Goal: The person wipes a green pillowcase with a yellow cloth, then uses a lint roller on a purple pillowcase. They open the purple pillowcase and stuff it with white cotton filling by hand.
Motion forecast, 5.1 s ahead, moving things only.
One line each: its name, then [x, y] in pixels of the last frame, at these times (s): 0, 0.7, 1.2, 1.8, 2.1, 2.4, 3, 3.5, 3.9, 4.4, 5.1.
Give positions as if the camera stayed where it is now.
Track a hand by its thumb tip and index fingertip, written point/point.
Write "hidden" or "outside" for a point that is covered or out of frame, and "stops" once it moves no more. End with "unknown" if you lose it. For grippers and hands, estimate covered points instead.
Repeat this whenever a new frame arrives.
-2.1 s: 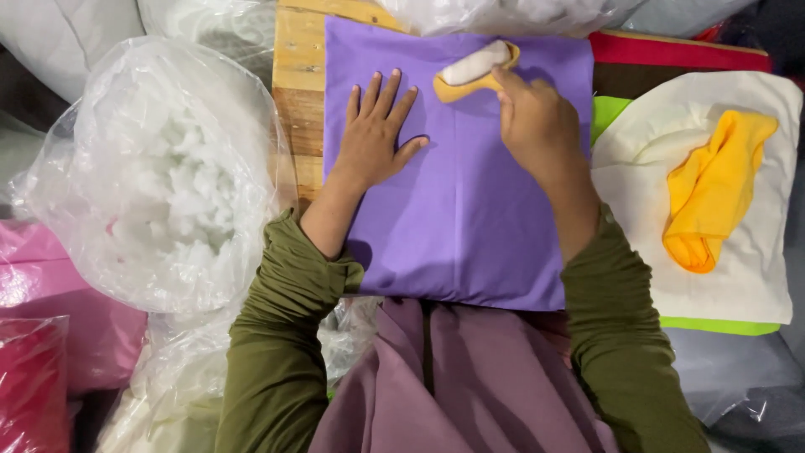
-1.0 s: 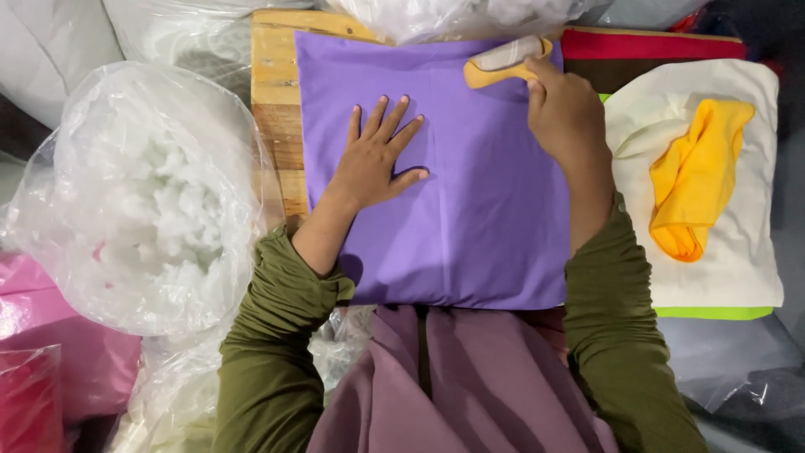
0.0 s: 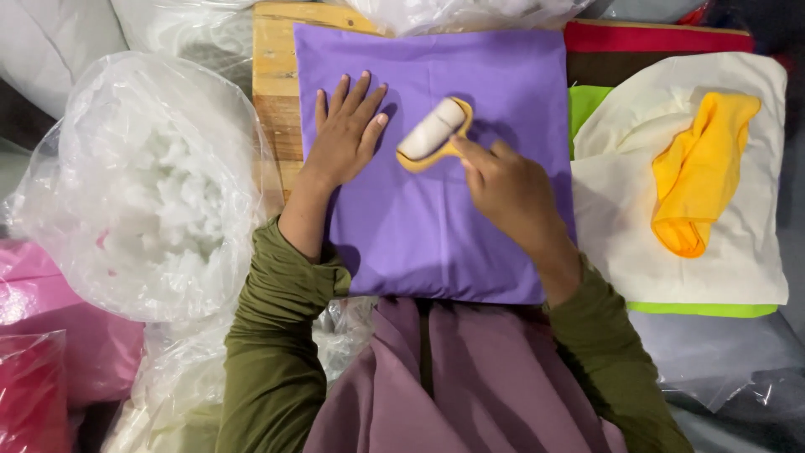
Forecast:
purple pillowcase: [438, 166] [438, 166] [444, 173] [523, 35] [472, 211] [449, 206] [439, 174] [428, 176] stops
lint roller with tan handle: [439, 138] [627, 174] [647, 135] [647, 135] [647, 135] [647, 135] [647, 135] [638, 120] [441, 118] [417, 94] [406, 133]
left hand: [382, 117]/[385, 87] [337, 90]/[304, 52] [334, 93]/[343, 67] [110, 77]/[88, 16] [204, 326]/[218, 308] [304, 258]/[314, 261] [415, 139]/[403, 83] [369, 122]/[351, 72] [326, 108]/[312, 73] [314, 106]/[307, 71] [314, 112]/[322, 79]
right hand: [471, 168]/[458, 140] [672, 217]/[660, 187] [543, 111]/[560, 58] outside [706, 275]/[721, 199] [613, 258]/[574, 241] [490, 143]/[494, 102] [661, 161]/[672, 119] [484, 131]/[462, 108] [449, 95]/[437, 83] [433, 140]/[425, 129]

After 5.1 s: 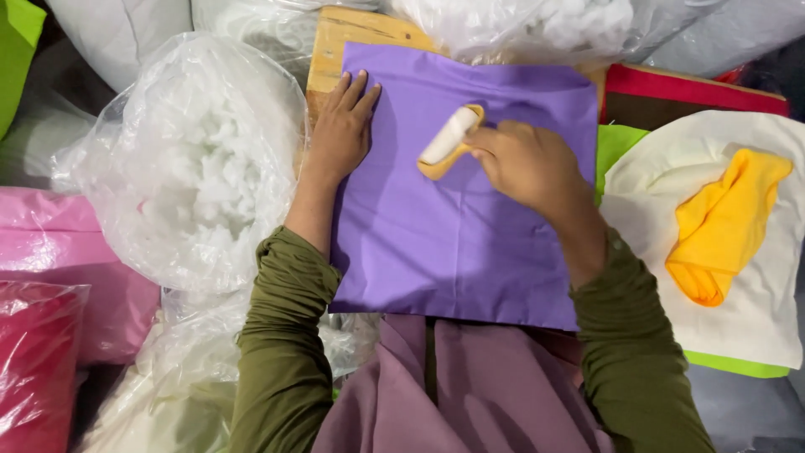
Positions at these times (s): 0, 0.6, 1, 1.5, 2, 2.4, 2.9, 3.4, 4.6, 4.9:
lint roller with tan handle: [455, 145] [553, 240] [455, 213] [481, 241] [458, 294] [403, 273] [574, 255] [533, 105] [683, 155] [683, 155]
left hand: [364, 114]/[377, 84] [362, 114]/[377, 87] [371, 115]/[383, 95] [361, 105]/[378, 88] [378, 117]/[389, 97] [378, 117]/[389, 97] [431, 160]/[430, 115] [432, 163]/[430, 112] [395, 111]/[395, 88] [440, 114]/[446, 82]
right hand: [479, 155]/[472, 144] [582, 262]/[568, 242] [481, 230]/[466, 212] [514, 259]/[498, 240] [489, 314]/[469, 292] [430, 292]/[412, 273] [591, 273]/[587, 247] [553, 122]/[549, 111] [552, 94]/[558, 62] [560, 119]/[556, 118]

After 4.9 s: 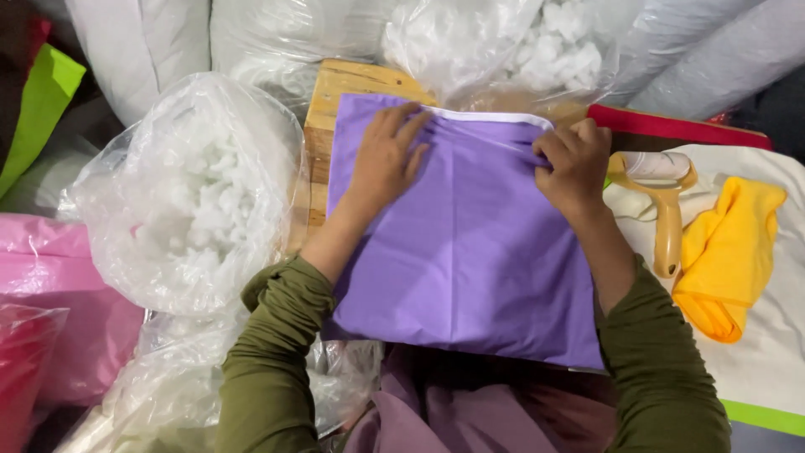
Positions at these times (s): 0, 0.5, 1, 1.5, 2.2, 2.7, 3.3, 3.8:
purple pillowcase: [457, 232] [460, 246] [461, 245] [482, 197] [479, 225] [492, 217] [495, 198] [466, 191]
left hand: [427, 150]/[432, 121] [459, 175]/[446, 172] [427, 159]/[412, 118] [401, 115]/[363, 79] [421, 132]/[396, 126] [437, 175]/[457, 154] [430, 170]/[449, 159] [394, 118]/[410, 115]
right hand: [544, 158]/[539, 155] [501, 198]/[518, 157] [531, 187]/[523, 192] [616, 162]/[628, 150] [584, 174]/[583, 148] [626, 148]/[601, 142] [603, 156]/[583, 152] [538, 210]/[551, 214]

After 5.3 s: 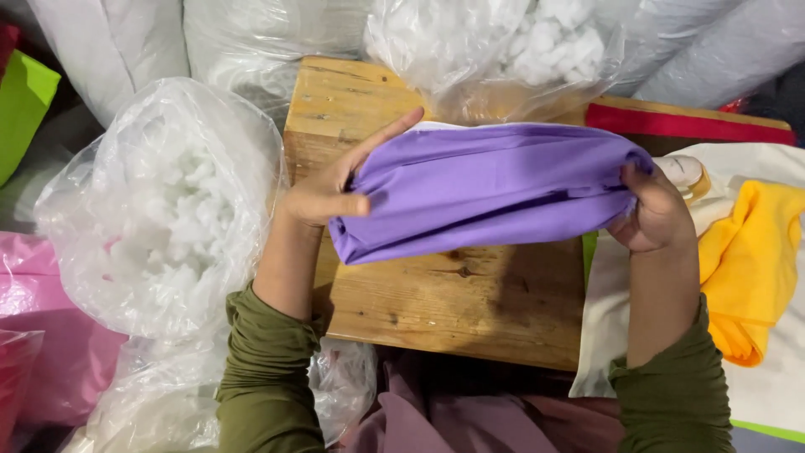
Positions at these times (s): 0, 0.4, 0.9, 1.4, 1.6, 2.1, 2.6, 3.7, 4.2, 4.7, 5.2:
purple pillowcase: [488, 189] [474, 181] [482, 190] [470, 205] [471, 206] [462, 205] [462, 223] [499, 230] [475, 223] [462, 225] [454, 219]
left hand: [365, 199]/[413, 113] [370, 146]/[370, 88] [371, 153]/[390, 107] [440, 187]/[442, 183] [449, 229]/[452, 208] [450, 216]/[431, 213] [436, 278]/[417, 210] [450, 233]/[469, 169] [399, 185]/[426, 181] [427, 255]/[420, 191] [414, 253]/[407, 202]
right hand: [623, 166]/[599, 148] [562, 202]/[563, 143] [597, 168]/[573, 129] [488, 215]/[474, 217] [482, 240]/[478, 219] [489, 211]/[486, 197] [477, 276]/[486, 197] [442, 273]/[433, 243] [478, 251]/[477, 208] [478, 254]/[488, 206] [491, 260]/[493, 205]

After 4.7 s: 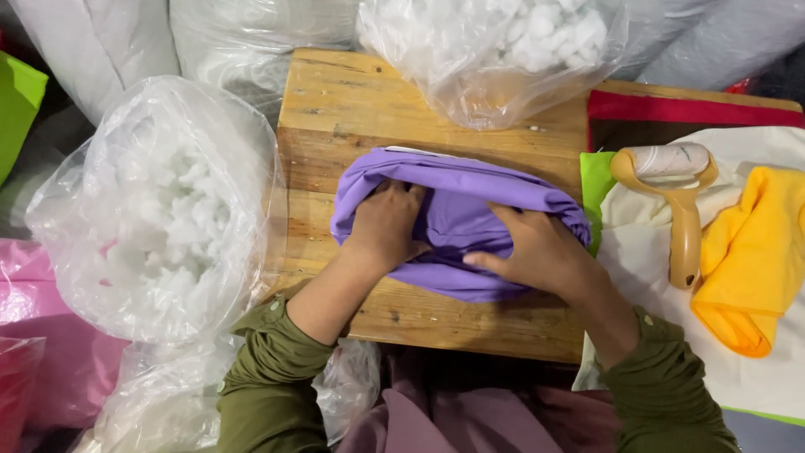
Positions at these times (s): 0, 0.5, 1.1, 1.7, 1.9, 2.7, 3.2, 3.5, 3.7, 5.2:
purple pillowcase: [462, 223] [453, 217] [452, 223] [452, 223] [452, 223] [452, 223] [452, 223] [459, 191] [465, 210] [465, 210]
handful of white cotton filling: hidden hidden hidden hidden hidden [310, 223] [436, 237] [462, 196] [461, 186] [476, 205]
left hand: [427, 252]/[418, 188] [413, 252]/[405, 200] [233, 248]/[224, 225] [182, 255]/[144, 185] [222, 277]/[198, 199] [324, 241]/[246, 127] [437, 218]/[445, 192] [425, 161]/[418, 131] [454, 206]/[456, 136] [450, 210]/[449, 191]
right hand: [478, 253]/[487, 202] [491, 257]/[493, 201] [331, 278]/[316, 261] [274, 233]/[260, 214] [254, 252]/[248, 227] [275, 226]/[274, 186] [472, 230]/[451, 223] [503, 190]/[505, 154] [488, 189]/[493, 181] [520, 229]/[504, 208]

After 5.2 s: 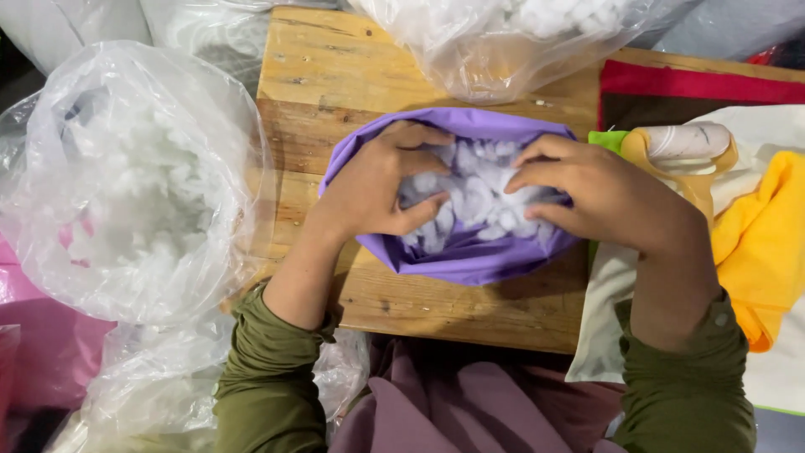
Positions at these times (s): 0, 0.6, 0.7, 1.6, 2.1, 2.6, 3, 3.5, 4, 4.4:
handful of white cotton filling: [475, 194] [478, 198] [473, 201] [462, 208] [476, 196] [455, 194] [458, 196] [460, 202] [475, 190] [455, 200]
left hand: [447, 201]/[447, 178] [428, 219]/[445, 212] [440, 221]/[455, 200] [423, 212]/[439, 177] [407, 202]/[411, 180] [415, 237]/[429, 155] [425, 205]/[436, 194] [426, 241]/[445, 219] [422, 204]/[431, 177] [424, 210]/[436, 172]
right hand: [523, 221]/[506, 197] [523, 182]/[515, 172] [503, 202]/[494, 200] [464, 221]/[457, 213] [439, 246]/[428, 222] [489, 218]/[465, 172] [481, 209]/[462, 191] [474, 225]/[448, 187] [435, 236]/[438, 229] [478, 226]/[458, 194]

